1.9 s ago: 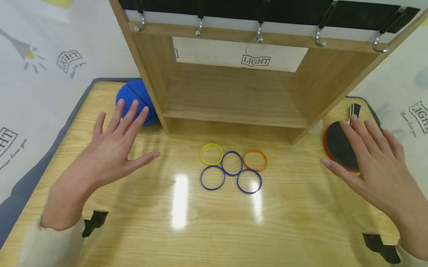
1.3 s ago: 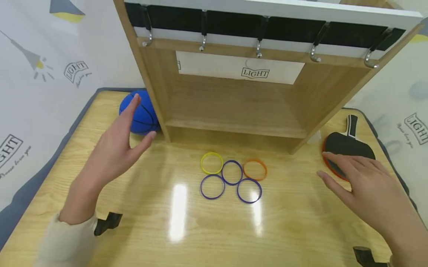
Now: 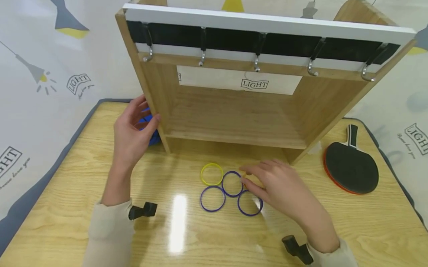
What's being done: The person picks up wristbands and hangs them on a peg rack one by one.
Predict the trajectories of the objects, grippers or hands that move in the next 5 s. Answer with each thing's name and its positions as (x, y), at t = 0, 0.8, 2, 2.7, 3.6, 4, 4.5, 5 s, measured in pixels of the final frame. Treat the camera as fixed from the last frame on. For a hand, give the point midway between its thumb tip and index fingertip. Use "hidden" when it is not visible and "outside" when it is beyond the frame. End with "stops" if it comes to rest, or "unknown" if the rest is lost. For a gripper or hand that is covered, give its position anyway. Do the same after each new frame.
yellow wristband: (212, 174) (212, 174) (205, 177) (145, 82) (153, 75) stops
right hand: (240, 174) (222, 169) (208, 172) (174, 87) (180, 82) (207, 123) (241, 166) (237, 174)

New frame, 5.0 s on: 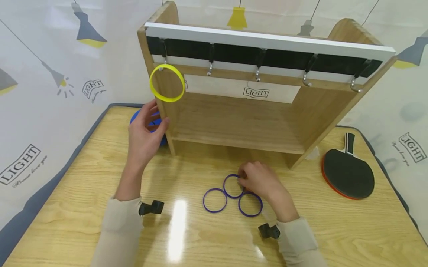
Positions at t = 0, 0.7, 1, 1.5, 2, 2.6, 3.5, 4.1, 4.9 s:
blue wristband: (233, 186) (234, 186) (233, 187) (230, 186) (228, 182) (215, 160) (209, 86) stops
right hand: (238, 176) (239, 176) (238, 176) (231, 177) (229, 176) (226, 154) (227, 90) (248, 132) (267, 172)

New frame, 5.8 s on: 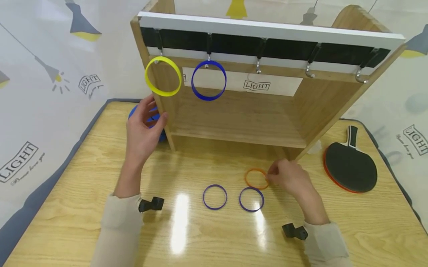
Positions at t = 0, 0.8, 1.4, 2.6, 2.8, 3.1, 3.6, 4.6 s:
orange wristband: (257, 179) (258, 176) (257, 174) (261, 81) (258, 82) (256, 84) stops
right hand: (265, 174) (264, 167) (262, 164) (278, 87) (276, 86) (273, 89) (274, 120) (263, 187)

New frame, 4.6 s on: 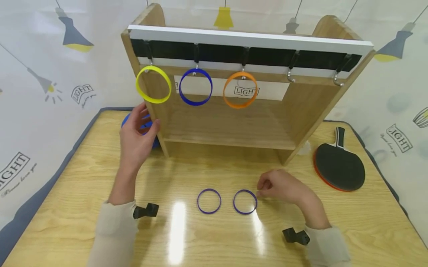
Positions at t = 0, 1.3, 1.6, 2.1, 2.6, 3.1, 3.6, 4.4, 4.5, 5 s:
blue wristband: (245, 202) (250, 193) (249, 184) (249, 186) (249, 176) (284, 103) (288, 92) stops
right hand: (255, 189) (252, 181) (250, 176) (250, 180) (253, 169) (296, 107) (300, 99) (296, 110) (296, 113) (263, 140)

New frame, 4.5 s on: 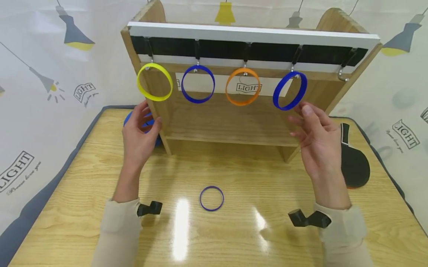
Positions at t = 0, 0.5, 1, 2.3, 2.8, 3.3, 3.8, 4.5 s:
blue wristband: (212, 199) (212, 199) (212, 199) (218, 197) (235, 188) (236, 188) (270, 154) (338, 91)
right hand: (299, 109) (265, 138) (225, 172) (224, 185) (234, 182) (238, 182) (288, 143) (351, 93)

